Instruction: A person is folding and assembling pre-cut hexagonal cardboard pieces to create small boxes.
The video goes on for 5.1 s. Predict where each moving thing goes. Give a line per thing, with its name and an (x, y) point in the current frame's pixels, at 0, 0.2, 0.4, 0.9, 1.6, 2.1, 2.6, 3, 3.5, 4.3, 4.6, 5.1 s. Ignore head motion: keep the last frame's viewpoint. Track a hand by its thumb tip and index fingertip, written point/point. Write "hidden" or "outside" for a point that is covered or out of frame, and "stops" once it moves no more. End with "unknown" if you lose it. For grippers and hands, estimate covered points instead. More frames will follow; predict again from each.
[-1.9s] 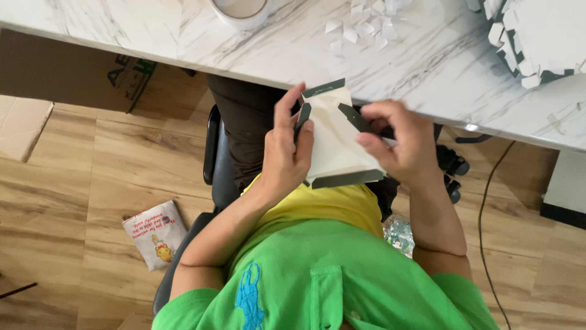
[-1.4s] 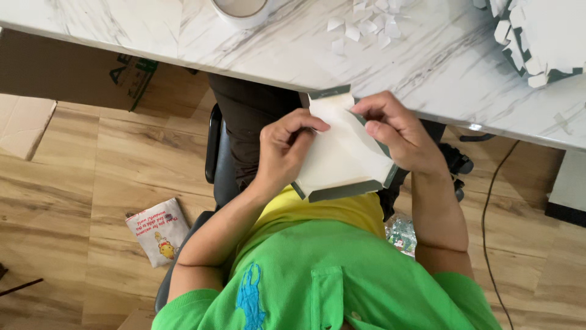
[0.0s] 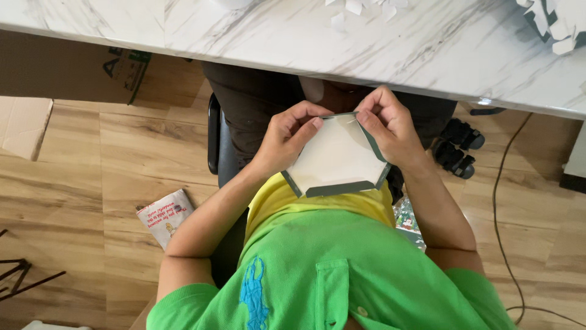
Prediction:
green and white hexagonal cardboard box piece: (336, 156) (334, 157) (334, 161) (338, 178) (336, 160) (354, 115) (335, 143) (334, 158) (338, 163) (337, 167) stops
left hand: (322, 124)/(332, 116) (325, 127)/(331, 117) (325, 131)/(332, 122) (333, 146)/(337, 142) (323, 127)/(330, 128) (310, 121)/(305, 80) (312, 141)/(317, 123) (327, 153)/(337, 148) (326, 144)/(334, 132) (328, 144)/(340, 136) (326, 144)/(339, 135) (329, 156)/(342, 127)
right hand: (361, 118)/(363, 119) (365, 113)/(361, 121) (356, 128)/(358, 127) (354, 142)/(351, 139) (351, 124)/(351, 124) (400, 113)/(390, 107) (363, 137)/(364, 127) (356, 140)/(351, 148) (360, 143)/(362, 135) (340, 150)/(340, 142) (345, 146)/(337, 143) (338, 152)/(344, 146)

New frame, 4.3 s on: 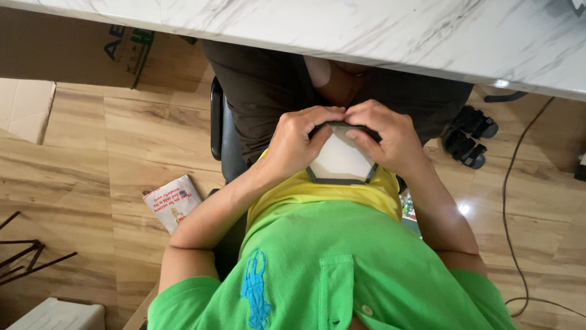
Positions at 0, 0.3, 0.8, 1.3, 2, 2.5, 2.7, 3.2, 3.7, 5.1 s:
green and white hexagonal cardboard box piece: (342, 154) (341, 155) (341, 157) (347, 167) (340, 150) (351, 102) (354, 109) (348, 138) (347, 145) (345, 155)
left hand: (333, 130)/(346, 121) (330, 130)/(344, 120) (333, 142)/(348, 111) (324, 153)/(340, 130) (329, 121)/(339, 119) (307, 104)/(318, 72) (320, 137)/(315, 110) (332, 134)/(341, 118) (337, 140)/(344, 137) (340, 135)/(352, 129)
right hand: (345, 136)/(345, 128) (351, 131)/(342, 129) (343, 138)/(349, 132) (346, 142)/(350, 140) (343, 120)/(348, 117) (434, 73)/(448, 35) (381, 118)/(390, 85) (370, 128)/(375, 120) (374, 133)/(361, 139) (356, 136)/(360, 130)

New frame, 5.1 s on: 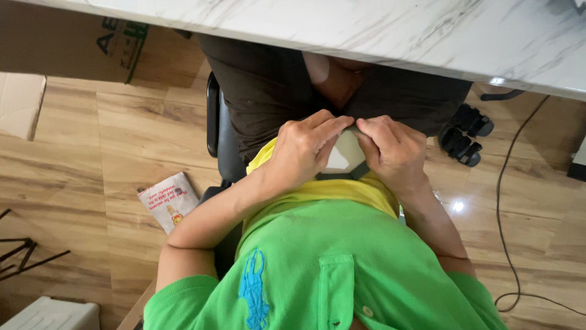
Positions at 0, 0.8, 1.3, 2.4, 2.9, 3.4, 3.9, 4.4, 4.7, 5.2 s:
green and white hexagonal cardboard box piece: (343, 153) (356, 180) (356, 187) (351, 188) (352, 146) outside hidden hidden hidden hidden
white and green tabbed hexagonal cardboard blank: hidden hidden hidden hidden outside outside outside outside outside (415, 14)
left hand: (339, 133)/(350, 127) (335, 191)/(359, 177) (345, 196)/(362, 186) (346, 199)/(357, 176) (353, 145)/(368, 124) (323, 86)/(307, 10) (320, 97)/(330, 65) (355, 131)/(365, 102) (385, 112)/(404, 58) (371, 47)/(377, 43)
right hand: (355, 134)/(358, 127) (364, 196)/(363, 185) (363, 205)/(361, 198) (363, 204)/(362, 186) (363, 129)/(366, 130) outside outside outside outside (524, 39)/outside

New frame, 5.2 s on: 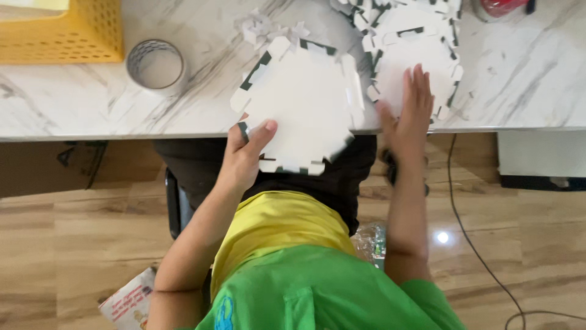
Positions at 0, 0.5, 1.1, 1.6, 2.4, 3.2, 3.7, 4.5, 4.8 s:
white and green tabbed hexagonal cardboard blank: (298, 105) (284, 169) (252, 184) (253, 187) (257, 151) (251, 191) (248, 193) (255, 191) (259, 193)
white and green tabbed hexagonal cardboard blank: (414, 73) (386, 85) stops
left hand: (275, 130)/(281, 126) (272, 185)/(265, 193) (253, 187)/(259, 153) (251, 188)/(256, 152) (230, 166)/(232, 142) (227, 181)/(245, 176) (254, 170)/(244, 173) (258, 171)/(241, 182) (257, 170)/(249, 184)
right hand: (381, 107)/(409, 78) (306, 145)/(307, 110) (255, 156)/(255, 149) (260, 152)/(260, 150) (303, 129)/(307, 104) (300, 163)/(305, 148) (254, 168)/(260, 157) (260, 162)/(262, 160) (269, 157)/(274, 164)

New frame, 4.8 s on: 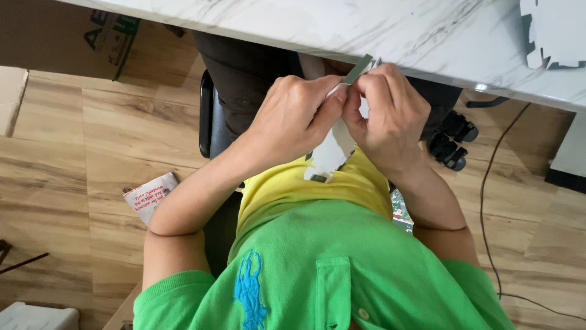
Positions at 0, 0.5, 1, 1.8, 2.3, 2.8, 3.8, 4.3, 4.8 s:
white and green tabbed hexagonal cardboard blank: (336, 130) (340, 116) (354, 115) (357, 120) (352, 132) (357, 133) (333, 117) (331, 116) (329, 113)
small white tape backing scrap: hidden (381, 71) (402, 49) hidden hidden hidden hidden hidden hidden
left hand: (338, 100)/(324, 116) (321, 89)/(339, 76) (333, 86)/(346, 78) (351, 76)/(311, 94) (345, 110)/(350, 112) (356, 108)/(354, 108) (330, 94)/(338, 92) (338, 90)/(314, 101) (331, 88)/(313, 102)
right hand: (357, 86)/(360, 97) (394, 75)/(394, 84) (404, 40)/(399, 65) (402, 88)/(397, 60) (371, 101)/(373, 108) (371, 106)/(374, 100) (363, 90)/(362, 64) (348, 71)/(346, 67) (352, 62)/(348, 68)

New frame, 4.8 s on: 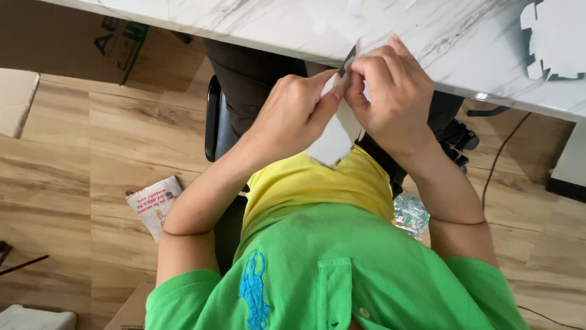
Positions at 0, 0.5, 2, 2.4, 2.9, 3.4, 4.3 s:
white and green tabbed hexagonal cardboard blank: (337, 119) (337, 120) (353, 104) (351, 107) (344, 120) (290, 62) (331, 153)
left hand: (340, 95)/(321, 108) (339, 96)/(327, 108) (344, 121)/(352, 77) (339, 119)/(353, 77) (330, 124)/(350, 82) (231, 73)/(237, 49) (327, 189)/(345, 136)
right hand: (360, 71)/(356, 77) (358, 75)/(357, 84) (366, 93)/(362, 86) (373, 85)/(367, 92) (365, 89)/(366, 98) (431, 37)/(432, 37) (325, 112)/(336, 114)

